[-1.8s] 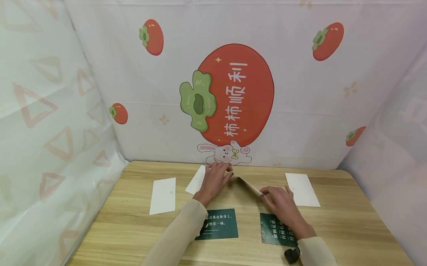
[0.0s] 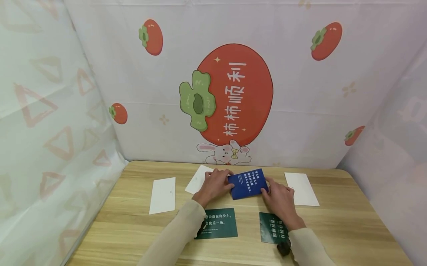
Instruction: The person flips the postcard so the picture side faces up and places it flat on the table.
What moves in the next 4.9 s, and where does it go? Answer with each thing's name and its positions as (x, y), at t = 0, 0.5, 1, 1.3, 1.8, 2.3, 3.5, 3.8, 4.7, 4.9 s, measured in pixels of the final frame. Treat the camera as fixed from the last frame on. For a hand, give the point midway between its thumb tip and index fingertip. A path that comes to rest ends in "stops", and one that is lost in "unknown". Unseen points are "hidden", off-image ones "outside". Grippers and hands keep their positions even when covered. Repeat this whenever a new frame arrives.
left hand: (234, 181) (233, 183) (233, 183) (233, 184) (231, 183) (223, 180) (200, 170) (198, 173) stops
right hand: (265, 185) (262, 188) (261, 189) (261, 189) (256, 189) (246, 188) (224, 189) (218, 190) (208, 191) (207, 191)

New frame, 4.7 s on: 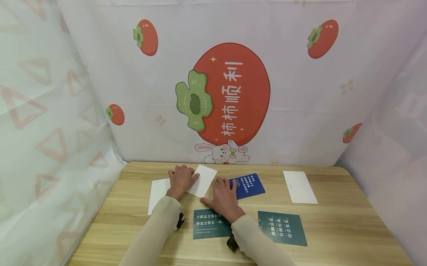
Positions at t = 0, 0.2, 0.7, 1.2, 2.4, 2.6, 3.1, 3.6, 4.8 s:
white postcard with blue calligraphy: (202, 181) (202, 181) (202, 181) (200, 180) (199, 179) (200, 178) (202, 176) (205, 173) (202, 180)
right hand: (206, 191) (205, 191) (205, 191) (205, 191) (207, 187) (210, 185) (213, 183) (217, 180) (220, 184)

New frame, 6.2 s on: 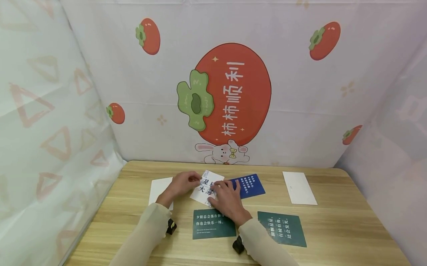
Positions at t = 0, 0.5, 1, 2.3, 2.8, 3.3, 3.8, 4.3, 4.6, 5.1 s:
left hand: (200, 182) (199, 183) (191, 182) (166, 178) (158, 178) (154, 178) (152, 181) (151, 181) stops
right hand: (209, 195) (208, 194) (202, 195) (185, 197) (179, 200) (174, 202) (171, 204) stops

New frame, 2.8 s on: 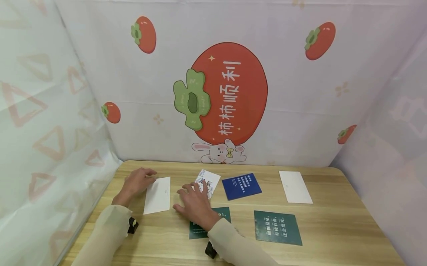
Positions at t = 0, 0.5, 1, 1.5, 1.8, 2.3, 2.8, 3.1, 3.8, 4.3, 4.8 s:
left hand: (155, 177) (150, 178) (148, 180) stops
right hand: (175, 200) (171, 202) (168, 203) (168, 206) (168, 207) (168, 207) (168, 206) (166, 202) (166, 204) stops

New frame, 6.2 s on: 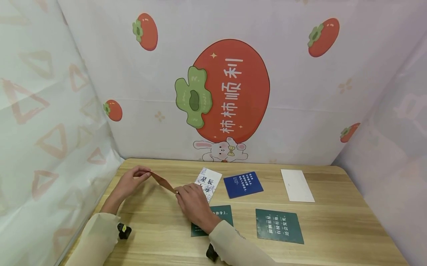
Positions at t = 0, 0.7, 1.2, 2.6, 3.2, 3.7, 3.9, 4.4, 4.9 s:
red postcard with script: (163, 183) (164, 184) (164, 189) (162, 193) stops
left hand: (149, 173) (149, 177) (149, 180) (149, 186) (149, 186) (158, 183) (166, 184) (183, 184) (199, 185)
right hand: (174, 194) (179, 185) (179, 190) (175, 201) (178, 200) (188, 196) (194, 195) (205, 194) (218, 194)

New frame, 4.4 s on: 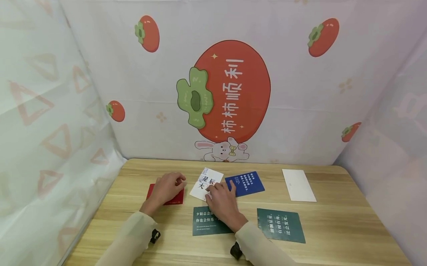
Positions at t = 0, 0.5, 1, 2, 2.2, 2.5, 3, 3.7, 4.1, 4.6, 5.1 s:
left hand: (185, 183) (200, 185) (215, 188) (244, 195) (251, 195) (258, 196) (271, 199) (288, 199) (291, 198) stops
right hand: (207, 194) (219, 193) (232, 192) (266, 191) (272, 191) (280, 190) (294, 187) (302, 182) (301, 176) (300, 175) (300, 179)

